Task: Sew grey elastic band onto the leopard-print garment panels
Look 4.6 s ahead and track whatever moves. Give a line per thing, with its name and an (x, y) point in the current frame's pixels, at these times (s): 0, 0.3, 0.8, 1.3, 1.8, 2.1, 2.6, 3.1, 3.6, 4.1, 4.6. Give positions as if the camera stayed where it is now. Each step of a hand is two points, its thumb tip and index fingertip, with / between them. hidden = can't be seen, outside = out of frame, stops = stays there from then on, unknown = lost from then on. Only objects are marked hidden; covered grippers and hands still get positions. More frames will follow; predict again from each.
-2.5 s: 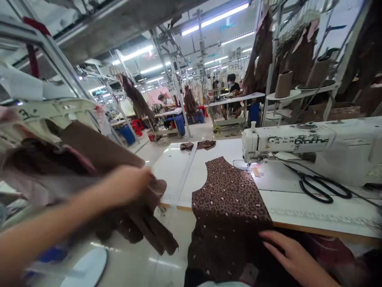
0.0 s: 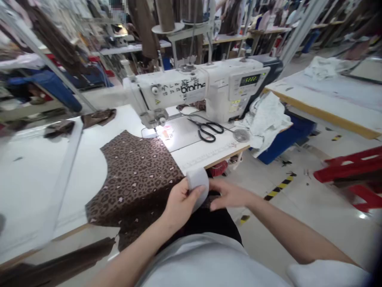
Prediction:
leopard-print garment panel: (134, 179) (134, 179) (134, 179) (134, 179) (134, 179) (135, 183) (135, 175) (135, 172) (136, 174) (134, 175) (127, 167)
grey band with leopard-print reverse: (199, 183) (159, 186) (168, 167) (164, 178) (164, 174) (165, 177) (165, 170) (163, 169) (164, 170) (165, 168) (164, 166)
left hand: (203, 187)/(206, 182) (148, 160)/(149, 156) (156, 144)/(157, 144) (152, 145)/(152, 148) (153, 145)/(153, 145) (157, 154)/(160, 149) (156, 148)/(159, 142) (156, 146)/(159, 140) (157, 150)/(159, 142) (156, 150)/(158, 140) (153, 154)/(151, 143)
right hand: (208, 208)/(197, 193) (180, 215)/(181, 213) (179, 194)/(179, 196) (176, 208)/(181, 216) (174, 205)/(179, 213) (174, 207)/(177, 214) (173, 200)/(175, 208) (170, 194)/(164, 197) (173, 197)/(178, 204) (174, 194)/(175, 201) (177, 197)/(178, 202)

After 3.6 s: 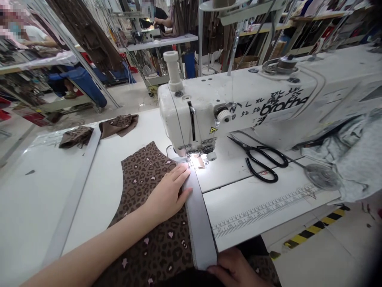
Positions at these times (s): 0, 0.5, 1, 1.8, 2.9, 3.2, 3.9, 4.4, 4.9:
leopard-print garment panel: (161, 227) (159, 230) (149, 214) (148, 208) (144, 201) (144, 202) (146, 205) (145, 213) (145, 210)
grey band with leopard-print reverse: (199, 219) (201, 217) (198, 210) (201, 215) (194, 199) (194, 197) (203, 213) (206, 221) (205, 219)
left hand: (191, 187)/(192, 171) (190, 187)/(191, 169) (187, 196)/(182, 173) (203, 240)/(207, 216) (188, 182)/(189, 167) (183, 168)/(179, 158) outside outside outside
right hand: (211, 269)/(217, 279) (216, 271)/(216, 280) (224, 282)/outside outside (207, 202)/(200, 209) (205, 194)/(193, 195) outside outside outside

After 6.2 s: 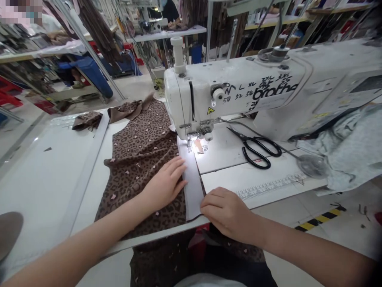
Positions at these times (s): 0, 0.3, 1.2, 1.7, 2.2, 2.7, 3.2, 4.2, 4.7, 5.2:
leopard-print garment panel: (143, 159) (143, 151) (140, 133) (137, 166) (118, 206) (123, 199) (127, 196) (126, 193) (122, 199) (86, 216)
grey band with leopard-print reverse: (189, 163) (184, 151) (173, 128) (162, 131) (150, 161) (146, 159) (145, 159) (142, 153) (137, 155) (141, 222)
black scissors: (256, 146) (256, 146) (256, 146) (256, 146) (256, 146) (256, 146) (256, 146) (255, 146) (253, 148) (248, 249)
left hand: (187, 184)/(192, 172) (184, 187)/(193, 177) (182, 160)/(189, 150) (161, 167)/(146, 151) (147, 182)/(145, 161) (193, 176)/(193, 158) (192, 176)/(193, 159) (189, 165)/(190, 150) (182, 140)/(177, 137) (200, 218)/(201, 218)
right hand: (207, 210)/(202, 217) (199, 183)/(196, 189) (196, 157)/(192, 155) (200, 161)/(194, 152) (186, 239)/(176, 198) (217, 183)/(210, 181) (201, 168)/(193, 160) (257, 147)/(258, 139) (259, 154)/(259, 148) (248, 272)/(249, 254)

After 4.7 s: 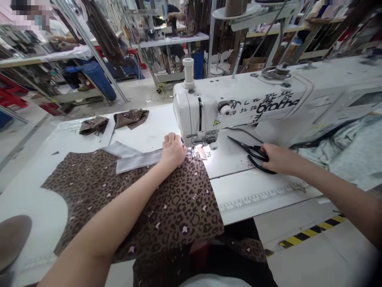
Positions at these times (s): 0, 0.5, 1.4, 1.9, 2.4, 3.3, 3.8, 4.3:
leopard-print garment panel: (128, 203) (100, 210) (100, 224) (98, 230) (100, 228) (109, 220) (97, 245) hidden
grey band with leopard-print reverse: (143, 159) (149, 226) (151, 254) (146, 249) (148, 254) (138, 208) (132, 252) hidden
black scissors: (255, 154) (252, 258) (249, 283) (232, 276) (230, 274) (261, 162) stops
left hand: (187, 145)/(182, 142) (206, 224)/(206, 224) (211, 248)/(210, 245) (197, 230)/(193, 232) (205, 244)/(201, 247) (182, 202)/(187, 193) (195, 250)/(204, 235) unknown
right hand: (261, 160)/(261, 155) (252, 278)/(253, 260) outside (223, 281)/(239, 275) (224, 286)/(236, 282) (208, 263)/(188, 249) (209, 248)/(205, 241) unknown

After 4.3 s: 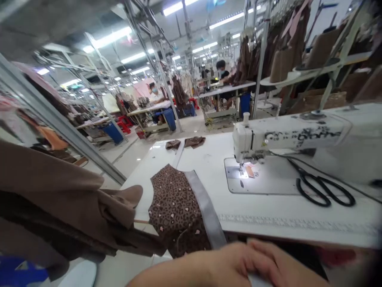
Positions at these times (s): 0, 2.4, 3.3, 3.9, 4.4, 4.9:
leopard-print garment panel: hidden (194, 190) (224, 197) (218, 198) stops
grey band with leopard-print reverse: hidden hidden hidden (286, 254) (251, 214) (251, 219)

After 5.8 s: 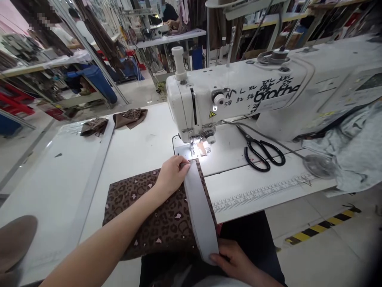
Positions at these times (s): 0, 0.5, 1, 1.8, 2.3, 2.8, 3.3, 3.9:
leopard-print garment panel: (156, 215) (156, 215) (158, 208) (158, 202) (160, 195) (160, 195) (160, 194) (159, 200)
grey band with leopard-print reverse: (201, 209) (200, 207) (201, 203) (200, 199) (198, 191) (198, 189) (197, 190) (199, 204)
left hand: (189, 164)/(189, 167) (190, 163)/(189, 165) (198, 182)/(197, 165) (196, 179)/(196, 164) (192, 166)/(191, 151) (173, 186)/(171, 168) (173, 183)/(172, 163) (196, 206)/(194, 183)
right hand: (212, 255)/(217, 266) (210, 250)/(217, 262) (208, 247)/(213, 258) (208, 242)/(211, 252) (214, 242)/(215, 253) (222, 258)/(223, 262) (220, 256)/(221, 262) (222, 272)/(214, 272)

